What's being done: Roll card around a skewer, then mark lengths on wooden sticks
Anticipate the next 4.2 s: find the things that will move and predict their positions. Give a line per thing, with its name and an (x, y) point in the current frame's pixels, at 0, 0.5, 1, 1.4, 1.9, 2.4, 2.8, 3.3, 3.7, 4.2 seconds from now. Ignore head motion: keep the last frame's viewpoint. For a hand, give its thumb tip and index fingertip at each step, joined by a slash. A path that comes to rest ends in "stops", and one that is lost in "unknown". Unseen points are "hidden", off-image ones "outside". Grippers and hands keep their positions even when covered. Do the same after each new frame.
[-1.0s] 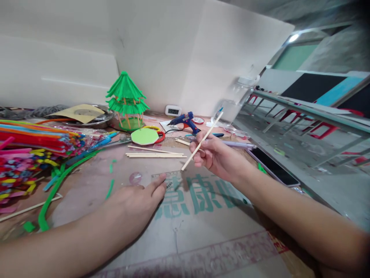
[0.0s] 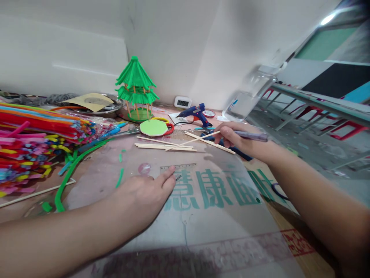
purple pen: (246, 135) (218, 156) (206, 163) (206, 162) (238, 143) (241, 133) (228, 166) (223, 160) (252, 140) (224, 152)
wooden stick: (195, 140) (182, 160) (183, 158) (183, 159) (212, 127) (213, 136) (222, 125) (210, 126) (215, 137) (193, 162)
left hand: (150, 188)/(173, 177) (150, 189)/(172, 178) (153, 193)/(173, 180) (154, 196)/(175, 179) (151, 190)/(173, 179) (151, 188)/(171, 181) (151, 187)/(173, 178) (150, 188)/(175, 177) (155, 186)/(174, 178) (190, 192)/(193, 200)
right hand: (219, 130)/(216, 141) (199, 153)/(200, 154) (190, 158)/(189, 160) (191, 157)/(190, 159) (207, 135)/(204, 135) (210, 128)/(208, 133) (206, 141)/(203, 146) (203, 145)/(199, 149) (210, 133)/(203, 142) (191, 157)/(189, 161)

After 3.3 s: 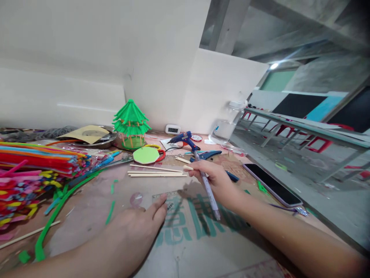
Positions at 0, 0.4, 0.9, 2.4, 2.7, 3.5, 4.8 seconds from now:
purple pen: (207, 185) (224, 167) (203, 179) (224, 190) (215, 210) (206, 211) (196, 190)
wooden stick: (193, 154) (197, 165) (178, 190) (190, 175) (174, 180) (173, 194) (177, 187)
left hand: (141, 220)/(167, 206) (146, 218)/(165, 206) (178, 220)/(181, 229) (178, 221)/(178, 233) (159, 182)/(162, 165) (159, 184)/(162, 190) (148, 230)/(163, 213)
right hand: (189, 172)/(186, 175) (193, 162)/(188, 169) (177, 185)/(176, 189) (183, 179)/(183, 184) (180, 189)/(175, 197) (178, 196)/(168, 199) (183, 185)/(180, 187)

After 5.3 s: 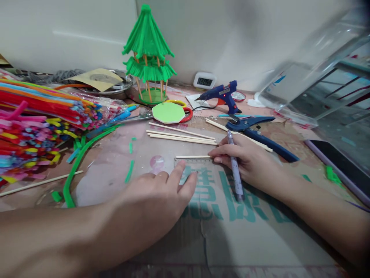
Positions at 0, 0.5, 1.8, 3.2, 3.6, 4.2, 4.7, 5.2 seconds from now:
purple pen: (235, 165) (229, 168) (228, 168) (227, 168) (227, 168) (227, 167) (286, 156) (278, 155)
left hand: (171, 191)/(188, 177) (171, 188)/(185, 178) (177, 195)/(189, 179) (174, 191)/(190, 179) (176, 196)/(190, 180) (173, 196)/(191, 181) (160, 195)/(186, 182) (159, 196)/(186, 185)
right hand: (216, 157)/(210, 157) (209, 157)/(202, 158) (208, 158)/(199, 159) (209, 159)/(200, 159) (208, 159)/(199, 160) (209, 158)/(201, 158) (228, 142)/(226, 149) (215, 150)/(233, 157)

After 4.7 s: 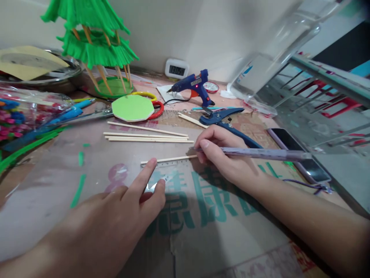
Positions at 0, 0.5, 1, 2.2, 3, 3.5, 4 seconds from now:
purple pen: (251, 153) (245, 152) (245, 156) (246, 157) (245, 157) (250, 161) hidden
left hand: (127, 209)/(159, 187) (124, 212)/(159, 191) (123, 209)/(157, 188) (125, 210)/(158, 188) (120, 213)/(156, 187) unknown
right hand: (197, 141)/(197, 148) (185, 151)/(204, 157) (184, 152)/(202, 159) (183, 153)/(201, 159) (186, 151)/(202, 159) (194, 143)/(196, 149) unknown

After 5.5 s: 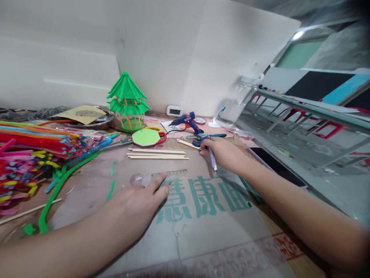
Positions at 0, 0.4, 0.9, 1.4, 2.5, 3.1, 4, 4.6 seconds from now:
purple pen: (212, 158) (213, 161) (209, 174) (208, 175) (221, 156) (220, 154) (238, 182) (226, 151)
wooden stick: (198, 148) (198, 152) (194, 155) (189, 156) (195, 151) (181, 161) (183, 164) (171, 169)
right hand: (203, 151)/(203, 152) (211, 153)/(207, 157) (195, 159)/(196, 160) (193, 161)/(194, 161) (189, 154)/(192, 151) (193, 153)/(198, 150) (194, 161)/(202, 160) (199, 143)/(199, 146)

